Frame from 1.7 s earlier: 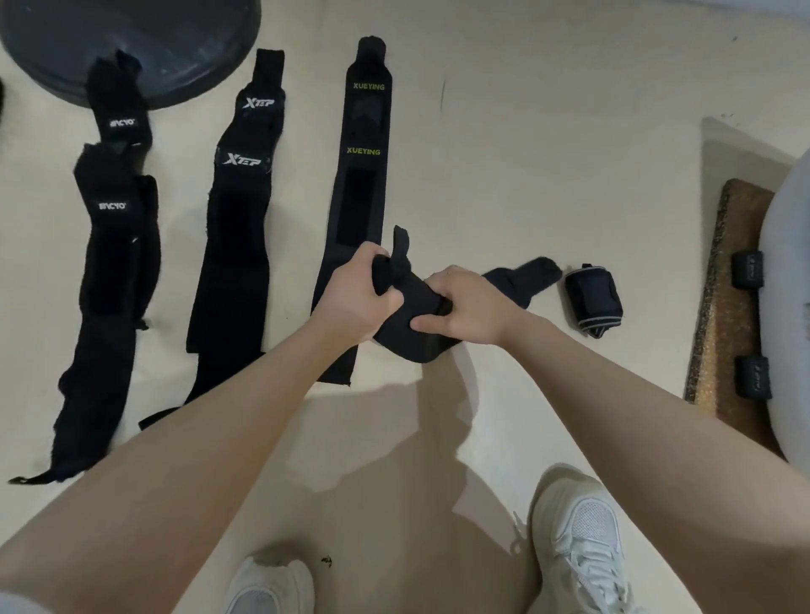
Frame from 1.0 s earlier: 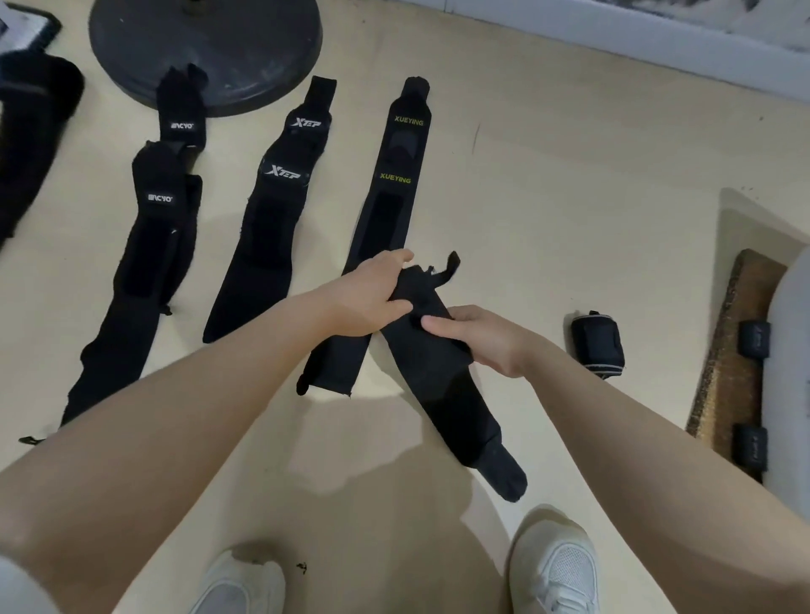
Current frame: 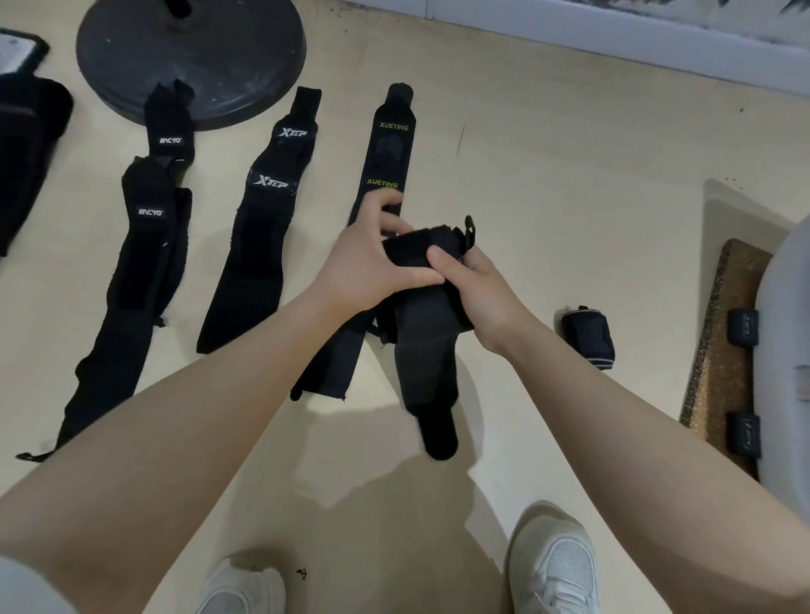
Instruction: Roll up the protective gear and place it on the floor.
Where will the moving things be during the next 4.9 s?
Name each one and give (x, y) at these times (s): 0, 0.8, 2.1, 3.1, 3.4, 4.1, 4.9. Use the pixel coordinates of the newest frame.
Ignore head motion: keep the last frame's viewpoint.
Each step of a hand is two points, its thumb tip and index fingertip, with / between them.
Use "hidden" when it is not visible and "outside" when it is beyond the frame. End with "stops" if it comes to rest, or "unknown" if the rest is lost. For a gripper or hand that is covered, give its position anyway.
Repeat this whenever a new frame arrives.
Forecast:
black XUEYING wrist wrap: (425, 304) (426, 299) (400, 298) (407, 288) (427, 280) (431, 284) (412, 291)
left hand: (444, 267)/(402, 192) (418, 255)/(418, 253) (403, 264)/(386, 226) (379, 288)/(360, 261) (396, 303)/(396, 254) (398, 285)/(387, 246) (361, 275)/(345, 240)
right hand: (429, 249)/(414, 247) (436, 257)/(435, 234) (411, 323)/(387, 310) (451, 299)/(452, 335) (466, 291)/(476, 275) (494, 297)/(481, 278) (468, 316)/(450, 285)

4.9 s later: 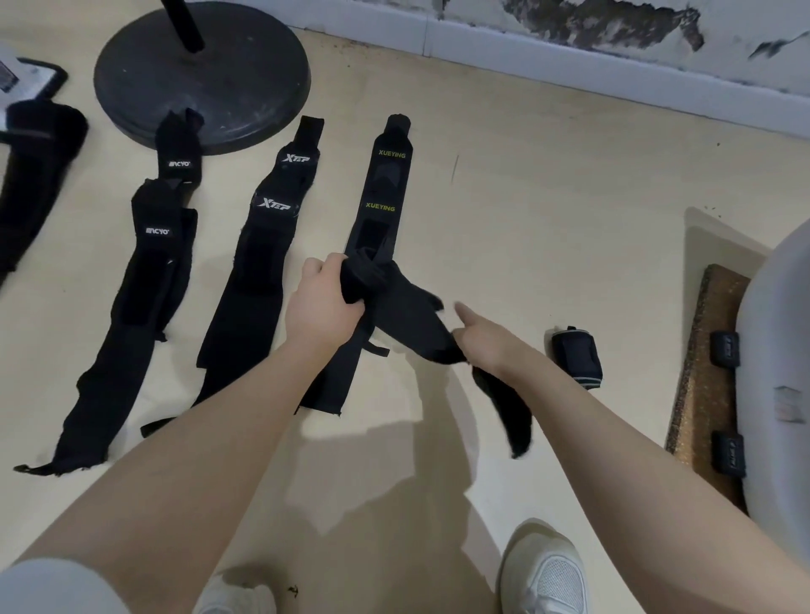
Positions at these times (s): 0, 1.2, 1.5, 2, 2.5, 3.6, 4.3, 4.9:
black XUEYING wrist wrap: (408, 310) (432, 334) (436, 314) (424, 328) (432, 325) (423, 305) (390, 288) (469, 324)
left hand: (359, 294)/(345, 261) (419, 295)/(420, 292) (410, 261)/(414, 278) (408, 312)/(408, 279) (412, 327)/(403, 279) (416, 283)/(417, 297) (395, 281)/(379, 266) (489, 314)/(485, 295)
right hand: (460, 334)/(444, 305) (441, 271)/(428, 262) (443, 308)/(442, 270) (438, 297)/(435, 294) (445, 295)/(460, 279) (434, 310)/(432, 269) (408, 304)/(409, 309) (451, 337)/(449, 287)

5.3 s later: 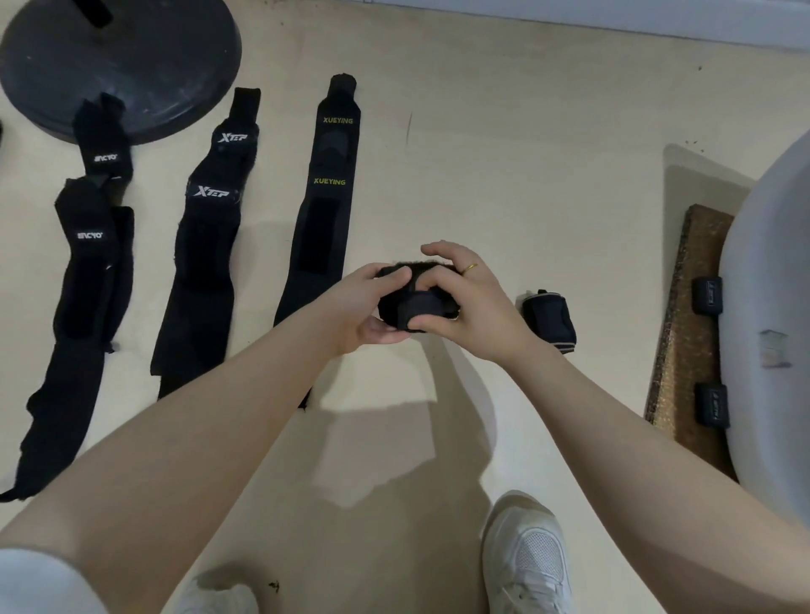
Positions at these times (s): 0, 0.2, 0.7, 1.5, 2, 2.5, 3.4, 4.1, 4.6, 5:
black XUEYING wrist wrap: (415, 296) (398, 289) (430, 323) (450, 293) (475, 304) (444, 301) (452, 303) stops
black XUEYING wrist wrap: (318, 234) (318, 234) (318, 234) (318, 234) (318, 234) (318, 234) (287, 239) (304, 271) (282, 276) (281, 284)
rolled black wrist wrap with gray stripes: (549, 319) (549, 319) (549, 319) (549, 319) (546, 308) (522, 302) stops
left hand: (412, 273)/(413, 276) (399, 271)/(396, 269) (406, 281)/(421, 293) (457, 294)/(442, 299) (478, 307)/(476, 308) (421, 303)/(399, 296) (264, 335)/(272, 307) (286, 316)/(305, 328) (289, 342)/(296, 336) (273, 341)/(283, 335)
right hand: (406, 319)/(415, 300) (409, 307)/(418, 307) (406, 277)/(416, 253) (462, 291)/(455, 292) (536, 329)/(562, 301) (467, 288)/(460, 264) (266, 339)/(267, 313) (322, 333)/(335, 341) (299, 337)/(294, 333) (298, 336)/(311, 322)

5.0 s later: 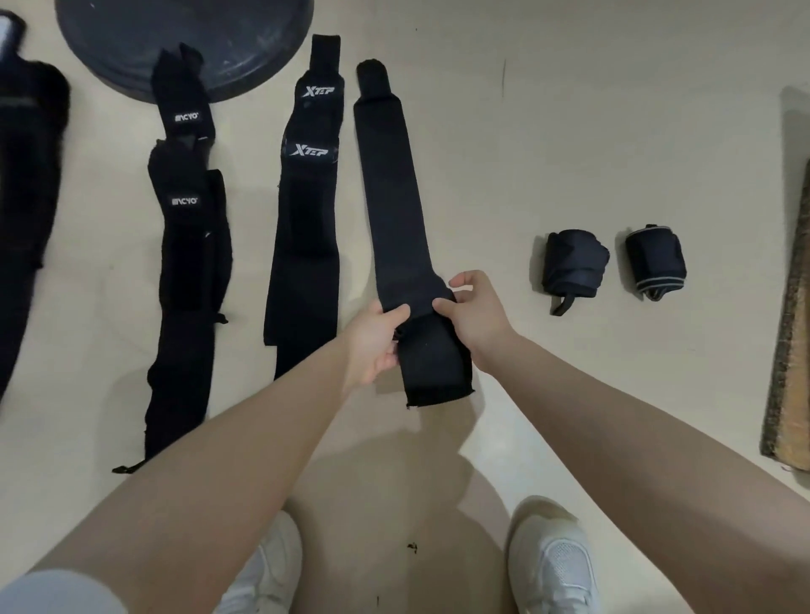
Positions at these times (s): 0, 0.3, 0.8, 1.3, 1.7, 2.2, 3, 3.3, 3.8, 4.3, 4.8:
black XUEYING wrist wrap: (402, 247) (397, 233) (395, 228) (395, 233) (396, 240) (395, 238) (395, 237) (397, 237) (395, 248) (399, 259) (397, 259)
left hand: (409, 306)/(412, 300) (382, 278)/(383, 271) (392, 305)/(374, 279) (389, 311)/(397, 299) (401, 320)/(399, 294) (394, 320)/(404, 299) (389, 315)/(400, 298) (391, 314)/(411, 311) (390, 328)/(396, 314) (403, 326)/(404, 320) (384, 328)/(393, 316)
right hand: (435, 300)/(450, 284) (414, 315)/(440, 278) (433, 319)/(410, 310) (412, 309)/(436, 328) (434, 321)/(437, 298) (419, 321)/(417, 322) (414, 316)/(410, 305) (427, 301)/(433, 299) (414, 324)/(414, 321) (415, 312)/(426, 322) (402, 314)/(408, 324)

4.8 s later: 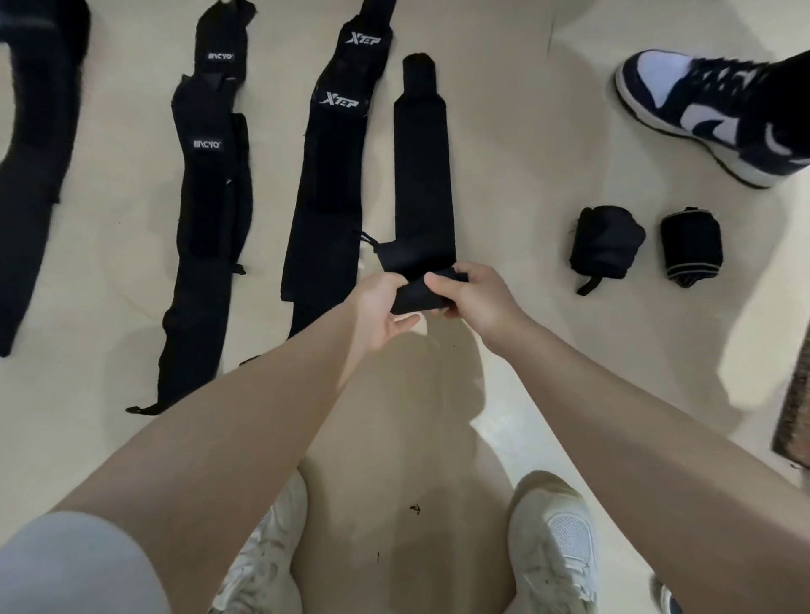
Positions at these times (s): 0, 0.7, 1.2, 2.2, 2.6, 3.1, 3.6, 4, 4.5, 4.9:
black XUEYING wrist wrap: (424, 222) (398, 223) (395, 207) (404, 252) (412, 267) (422, 271) (435, 259) (423, 256) (418, 261) (413, 264)
left hand: (406, 290)/(415, 280) (390, 218)/(396, 261) (391, 271)/(395, 268) (384, 308)/(396, 287) (388, 316)/(407, 287) (389, 273)/(416, 303) (407, 248)/(433, 253) (378, 187)/(411, 207) (374, 192)/(420, 240) (409, 210)/(434, 236)
right hand: (427, 277)/(433, 287) (405, 263)/(427, 279) (393, 285)/(395, 267) (426, 214)/(409, 222) (451, 301)/(416, 273) (444, 276)/(429, 244) (471, 220)/(492, 231) (459, 355)/(470, 380) (490, 226)/(470, 240) (494, 249)/(492, 273)

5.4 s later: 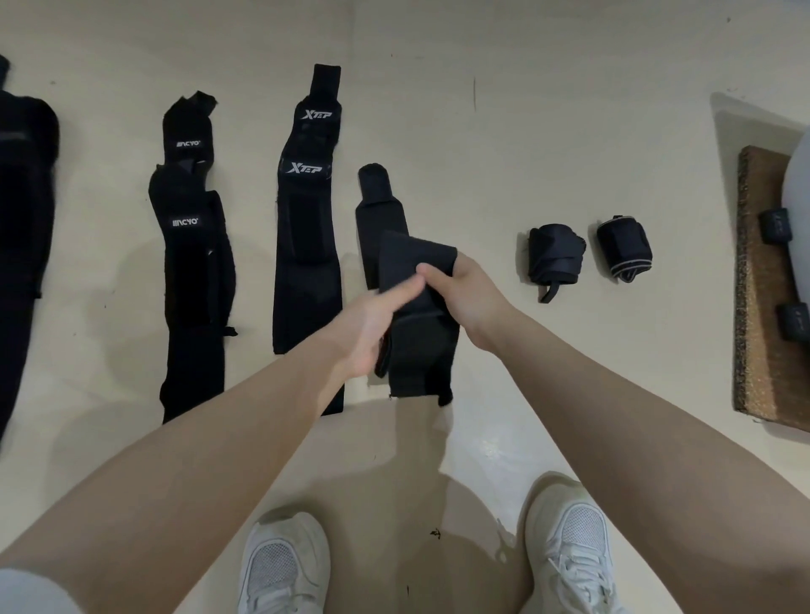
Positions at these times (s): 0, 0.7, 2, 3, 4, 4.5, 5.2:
black XUEYING wrist wrap: (414, 297) (412, 280) (391, 264) (403, 269) (406, 291) (412, 306) (440, 304)
left hand: (423, 276)/(434, 287) (385, 263)/(387, 244) (396, 274)/(393, 244) (404, 279)/(420, 253) (410, 322)/(428, 309) (408, 285)/(438, 306) (455, 295)/(464, 291)
right hand: (419, 266)/(409, 255) (450, 305)/(449, 285) (424, 329)/(415, 310) (421, 316)/(420, 306) (434, 312)/(423, 303) (431, 317)/(435, 325) (464, 305)/(474, 288)

